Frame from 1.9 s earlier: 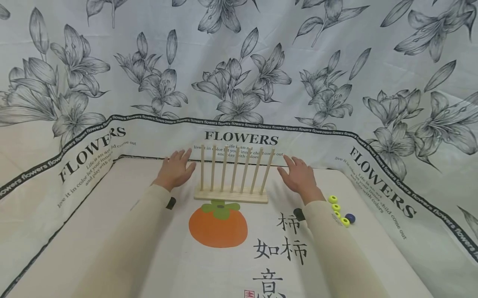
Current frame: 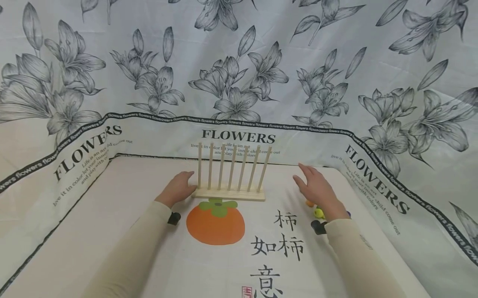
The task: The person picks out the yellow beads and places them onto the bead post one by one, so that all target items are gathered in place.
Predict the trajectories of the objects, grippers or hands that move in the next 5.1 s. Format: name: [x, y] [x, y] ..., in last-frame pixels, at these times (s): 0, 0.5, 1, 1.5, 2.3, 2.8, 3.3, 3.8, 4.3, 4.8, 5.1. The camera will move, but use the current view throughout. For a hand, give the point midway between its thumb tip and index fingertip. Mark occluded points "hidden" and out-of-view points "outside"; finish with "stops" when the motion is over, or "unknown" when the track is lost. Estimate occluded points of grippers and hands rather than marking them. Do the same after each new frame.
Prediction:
yellow bead: [319, 213] [319, 213] [319, 213] [319, 213] [316, 213] [315, 213] [313, 211] [312, 203] [305, 198] [302, 192] [296, 189]
left hand: [202, 178] [204, 185] [204, 191] stops
right hand: [304, 169] [310, 176] [316, 193] [321, 209] [320, 210] [323, 213] [320, 209] [317, 205] [310, 198] [307, 190] [300, 187]

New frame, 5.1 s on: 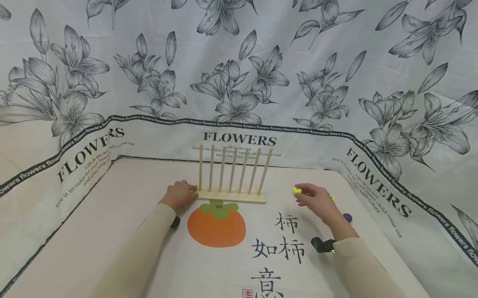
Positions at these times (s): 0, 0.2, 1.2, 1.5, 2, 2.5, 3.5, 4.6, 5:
yellow bead: [297, 191] [293, 189] [271, 174] [265, 168] [253, 157] [240, 149] [218, 142] [204, 141] [202, 141]
right hand: [301, 189] [297, 188] [275, 173] [269, 168] [258, 157] [245, 150] [224, 141] [209, 141] [207, 141]

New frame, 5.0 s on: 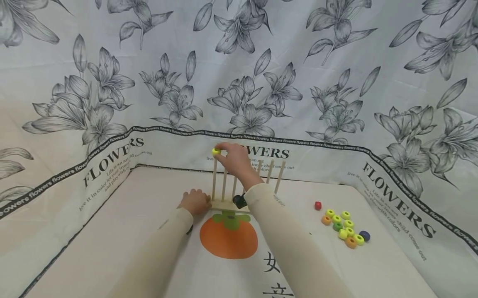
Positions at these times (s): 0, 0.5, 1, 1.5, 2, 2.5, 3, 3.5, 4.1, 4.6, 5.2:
yellow bead: [216, 152] [216, 155] [213, 199] stops
right hand: [222, 152] [222, 155] [222, 155] [228, 159] [238, 163] [260, 172] [277, 178] [295, 188] [309, 199] [319, 208] [336, 223]

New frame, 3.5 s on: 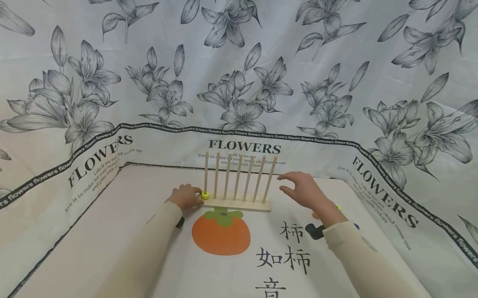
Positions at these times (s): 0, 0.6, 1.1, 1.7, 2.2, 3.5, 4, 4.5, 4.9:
yellow bead: [333, 228] [333, 228] [333, 228] [333, 228] hidden [320, 212] [302, 197] [284, 189] [269, 183]
right hand: [286, 183] [301, 194] [310, 202] [326, 216] [335, 225] [324, 212] [306, 196] [288, 188] [274, 182]

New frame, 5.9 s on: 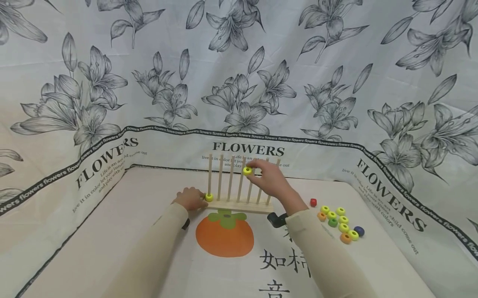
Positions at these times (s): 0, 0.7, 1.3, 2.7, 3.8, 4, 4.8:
yellow bead: [247, 171] [231, 159] [219, 153] [211, 153] [209, 194] stops
right hand: [254, 171] [237, 160] [225, 153] [217, 153] [219, 156] [220, 156] [236, 160]

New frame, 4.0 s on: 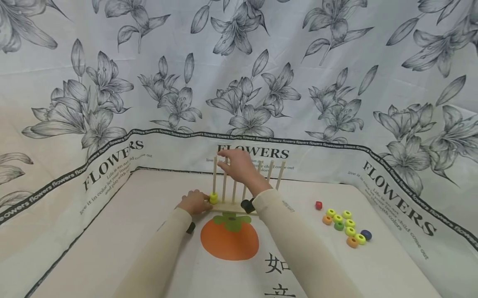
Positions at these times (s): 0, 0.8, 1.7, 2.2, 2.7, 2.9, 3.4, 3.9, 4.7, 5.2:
right hand: [225, 159] [241, 163] [281, 178] [306, 199] [324, 215] [331, 220] [350, 231] [357, 237] [364, 238] [366, 237]

